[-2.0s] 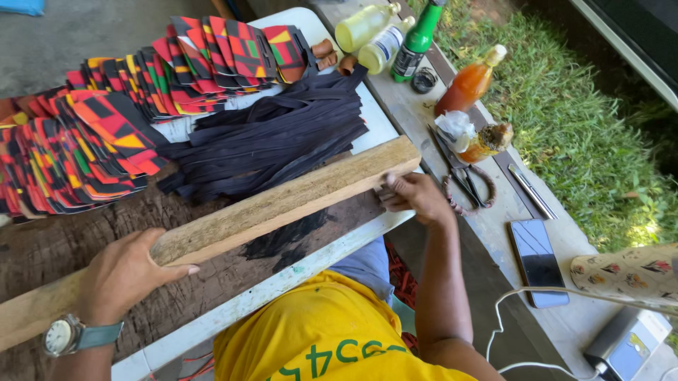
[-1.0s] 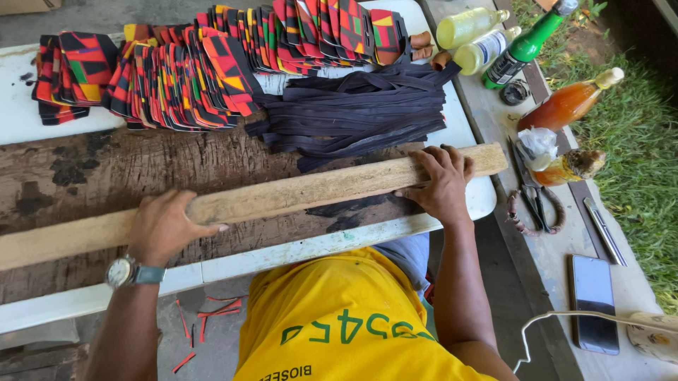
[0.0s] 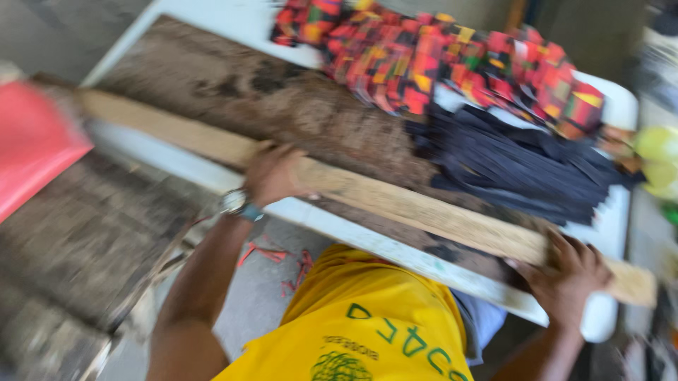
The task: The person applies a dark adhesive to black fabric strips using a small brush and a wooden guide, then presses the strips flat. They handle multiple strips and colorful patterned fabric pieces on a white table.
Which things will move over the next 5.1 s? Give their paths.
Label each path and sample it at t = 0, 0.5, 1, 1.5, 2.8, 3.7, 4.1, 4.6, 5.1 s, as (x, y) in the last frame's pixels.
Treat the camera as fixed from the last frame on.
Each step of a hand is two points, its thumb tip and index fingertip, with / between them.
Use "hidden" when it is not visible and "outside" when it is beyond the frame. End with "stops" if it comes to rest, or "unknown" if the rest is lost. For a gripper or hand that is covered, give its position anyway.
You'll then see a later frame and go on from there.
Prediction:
long wooden plank: (334, 183) (358, 196) (311, 201) (311, 201) (311, 201) (334, 192) (356, 202) (388, 191) (388, 191)
stack of colorful patterned fabric pieces: (381, 66) (381, 66) (381, 66) (381, 66) (381, 66) (381, 66) (381, 66) (381, 66) (404, 86)
left hand: (313, 198)/(299, 150) (288, 84)/(274, 66) (290, 72)/(289, 64) (288, 75)/(288, 66) (307, 94)/(298, 75) (325, 206)/(321, 166) (356, 221)/(345, 180) (343, 145)/(312, 94) (345, 75)/(314, 71)
right hand: (511, 263)/(549, 236) (536, 268)/(569, 247) (549, 265)/(568, 251) (547, 263)/(569, 251) (535, 255)/(558, 244) (526, 252)/(577, 225) (537, 263)/(588, 233) (550, 250)/(605, 223) (435, 157)/(470, 107)

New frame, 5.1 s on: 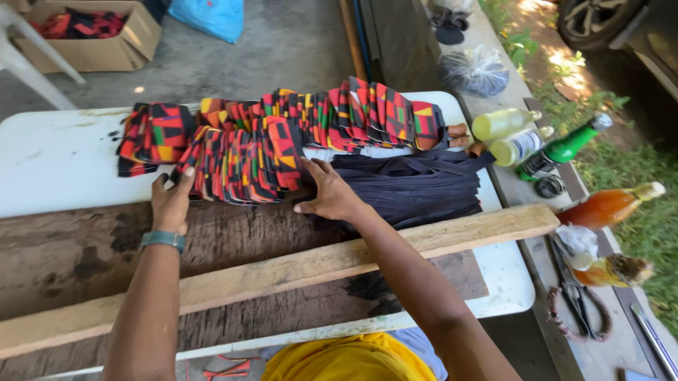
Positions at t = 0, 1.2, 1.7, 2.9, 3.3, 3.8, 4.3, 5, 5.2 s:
stack of colorful patterned fabric pieces: (244, 161) (224, 153) (207, 141) (240, 168) (240, 168) (240, 168) (240, 168) (220, 187) (218, 184)
bundle of black fabric strips: (413, 188) (413, 188) (413, 188) (413, 188) (386, 188) (386, 190) (355, 196) (388, 171) (388, 171)
left hand: (191, 169)/(164, 174) (185, 164)/(184, 163) (212, 164)/(191, 143) (242, 188)/(194, 147) (344, 217)/(356, 149) (355, 186)/(350, 171) (322, 217)/(315, 166) (174, 197)/(162, 186) (169, 189)/(171, 195)
right hand: (298, 209)/(307, 155) (274, 199)/(284, 143) (265, 197)/(274, 133) (308, 212)/(309, 153) (381, 198)/(383, 134) (377, 206)/(373, 153) (354, 224)/(342, 166) (263, 224)/(261, 165) (266, 227)/(261, 164)

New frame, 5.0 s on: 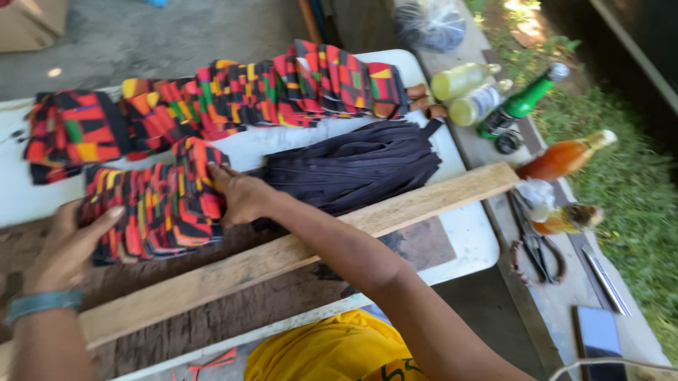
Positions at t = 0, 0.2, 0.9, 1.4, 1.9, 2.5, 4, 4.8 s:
long wooden plank: (217, 275) (217, 275) (217, 275) (217, 275) (217, 275) (217, 275) (247, 264) (238, 299)
stack of colorful patterned fabric pieces: (157, 206) (153, 204) (180, 187) (337, 70) (397, 91) (424, 69) (416, 102) (416, 102)
left hand: (111, 213)/(93, 201) (102, 205)/(108, 208) (155, 207)/(140, 182) (298, 91)/(301, 44) (388, 83)/(381, 70) (352, 112)/(343, 91) (225, 300)/(193, 262) (217, 309)/(182, 284)
right hand: (223, 228)/(210, 163) (227, 232)/(210, 162) (213, 201)/(214, 145) (348, 126)/(412, 65) (397, 117)/(445, 91) (434, 122)/(461, 94) (385, 240)/(392, 187) (378, 250)/(386, 198)

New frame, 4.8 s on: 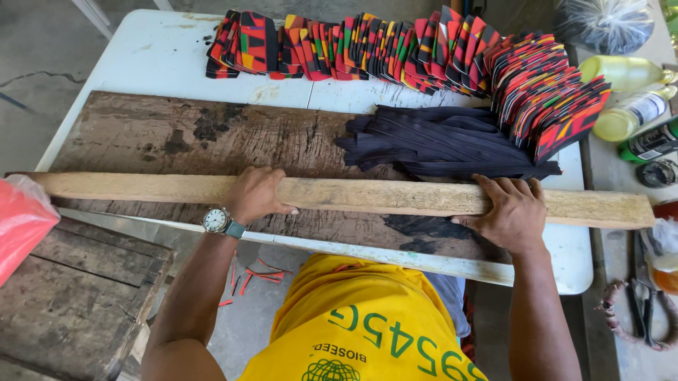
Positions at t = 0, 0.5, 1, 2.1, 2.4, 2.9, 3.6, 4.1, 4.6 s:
long wooden plank: (323, 195) (422, 181) (507, 179) (507, 179) (507, 179) (507, 179) (328, 190) (271, 191) (348, 173)
small bottle of amber glue: outside outside outside (532, 265) (543, 233) (586, 234) (576, 232) stops
crusty brown bottle cap: outside outside outside (561, 270) outside outside hidden hidden outside
left hand: (294, 214)/(276, 184) (341, 185)/(334, 135) (457, 221)/(477, 185) (533, 303)/(538, 272) (554, 265)/(552, 235) (589, 258)/(598, 214) (343, 210)/(332, 169) (271, 201)/(249, 164) (254, 205)/(237, 184)
right hand: (450, 220)/(478, 174) (492, 228)/(521, 194) outside (540, 274)/(555, 257) outside (664, 277)/outside (486, 225)/(511, 194) (421, 200)/(429, 171) (440, 193)/(459, 154)

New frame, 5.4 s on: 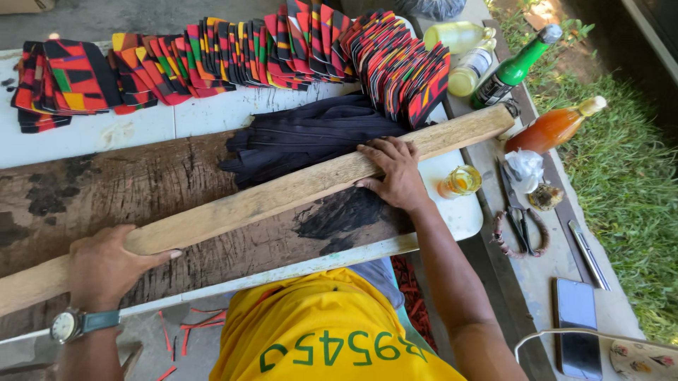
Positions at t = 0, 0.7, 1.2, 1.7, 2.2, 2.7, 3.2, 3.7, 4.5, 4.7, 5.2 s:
long wooden plank: (217, 217) (220, 212) (218, 216) (233, 214) (238, 214) (245, 208) (250, 203) (261, 197) (274, 205) (279, 204) (249, 208)
slim silver pen-like tool: (588, 255) (588, 255) (588, 255) (588, 255) (588, 255) (588, 255) (588, 255) (583, 240) (576, 219) (572, 217) (581, 132)
left hand: (176, 256)/(130, 228) (156, 259)/(115, 233) (158, 254)/(117, 226) (203, 243)/(180, 213) (211, 245)/(184, 200) (204, 244)/(191, 215) (230, 221)/(215, 180) (282, 208)/(263, 177) (380, 152)/(376, 123) (385, 156)/(381, 130) (512, 126)/(519, 91)
right hand: (357, 185)/(359, 145) (351, 184)/(356, 150) (353, 181)/(359, 146) (353, 183)/(362, 146) (359, 187)/(368, 151) (376, 193)/(386, 159) (452, 183)/(464, 159) (562, 187)/(584, 173) (562, 231)/(573, 214) (563, 228)/(574, 217) (582, 138)/(587, 132)

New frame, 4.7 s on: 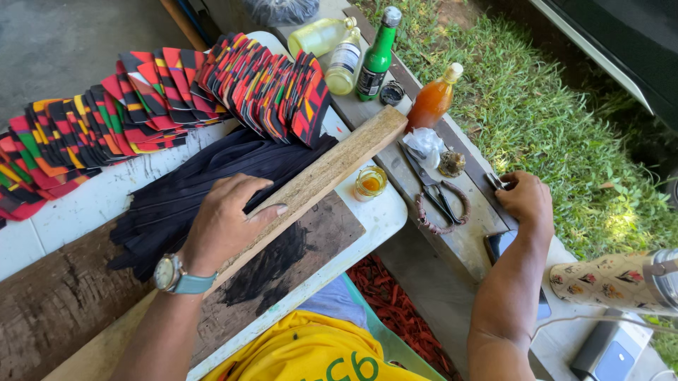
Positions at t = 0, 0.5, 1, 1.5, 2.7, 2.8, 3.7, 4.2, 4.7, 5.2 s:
long wooden plank: (217, 272) (186, 289) (186, 289) (186, 289) (186, 289) (186, 289) (186, 289) (188, 290) (203, 282) (206, 263)
slim silver pen-like tool: (498, 184) (458, 124) (364, 90) (355, 109) (362, 111) (362, 111) (360, 108) (343, 100) stops
left hand: (283, 209)/(267, 184) (391, 141)/(384, 103) (351, 98)/(352, 98) (344, 111)/(345, 103) (356, 118)/(362, 107) (356, 118)/(361, 108) (354, 114)/(365, 109) (360, 165)/(364, 137) (308, 206)/(315, 158) (300, 199)/(304, 150)
right hand: (497, 193)/(503, 178) (469, 120)/(472, 112) (401, 116)/(404, 106) (403, 162)/(383, 134) (400, 161)/(384, 131) (400, 157)/(384, 131) (375, 138)/(356, 116) (393, 128)/(387, 100) (406, 100)/(401, 84) (421, 96)/(414, 81)

